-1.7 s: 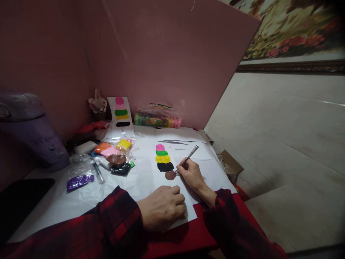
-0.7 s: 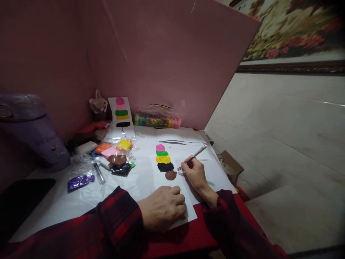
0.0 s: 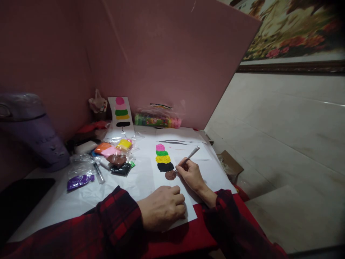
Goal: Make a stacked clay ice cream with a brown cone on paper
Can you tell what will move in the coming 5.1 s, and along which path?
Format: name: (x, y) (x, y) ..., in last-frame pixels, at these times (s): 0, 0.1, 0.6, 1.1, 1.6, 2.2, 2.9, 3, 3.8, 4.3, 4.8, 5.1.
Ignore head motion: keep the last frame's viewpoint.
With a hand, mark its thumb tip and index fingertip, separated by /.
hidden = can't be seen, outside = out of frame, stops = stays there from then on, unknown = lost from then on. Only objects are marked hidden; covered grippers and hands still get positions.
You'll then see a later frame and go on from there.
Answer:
silver metal sculpting tool: (187, 160) (186, 159) (187, 159) (188, 159) (190, 158) (188, 159) (187, 159) (186, 159) (186, 159) (187, 159) (191, 159) (171, 168)
left hand: (184, 218)/(180, 215) (185, 218)/(180, 215) (185, 218)/(179, 215) (184, 217)/(179, 215) (185, 217)/(180, 215) (185, 218)/(179, 214) (184, 216)/(180, 214) (184, 216)/(180, 213) (183, 216)/(180, 215) (182, 216)/(180, 214) (184, 194)/(183, 187) (174, 177)/(175, 177)
right hand: (178, 165)/(179, 168) (177, 166)/(179, 168) (179, 164)/(180, 166) (180, 163)/(181, 166) (181, 162)/(182, 165) (179, 163)/(180, 166) (177, 164)/(178, 167) (177, 164)/(178, 167) (177, 164)/(178, 168) (178, 164)/(179, 168) (181, 162)/(178, 167) (173, 180)/(168, 184)

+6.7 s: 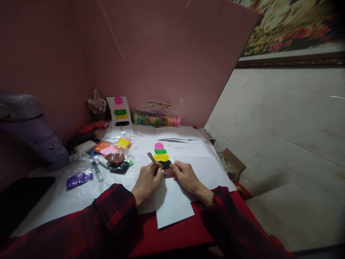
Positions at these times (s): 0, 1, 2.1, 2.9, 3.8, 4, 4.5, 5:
left hand: (160, 168)/(163, 170) (154, 167)/(158, 166) (158, 166)/(162, 166) (155, 164)/(158, 163) (159, 164)/(163, 165) (158, 164)/(161, 164) (156, 163)/(160, 163) (155, 162)/(159, 162)

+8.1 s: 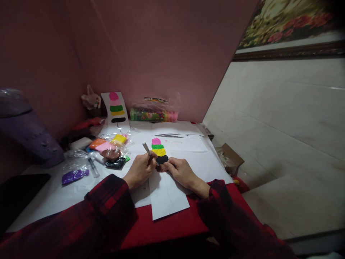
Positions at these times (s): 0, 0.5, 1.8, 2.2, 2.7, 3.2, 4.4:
silver metal sculpting tool: (150, 154) (149, 154) (150, 155) (149, 152) (148, 150) (145, 148) (149, 153)
left hand: (153, 158)/(157, 158) (153, 158)/(157, 158) (153, 160)/(158, 161) (152, 159)/(157, 162) (151, 157)/(154, 161) (152, 154)/(154, 158) (154, 161)/(157, 166)

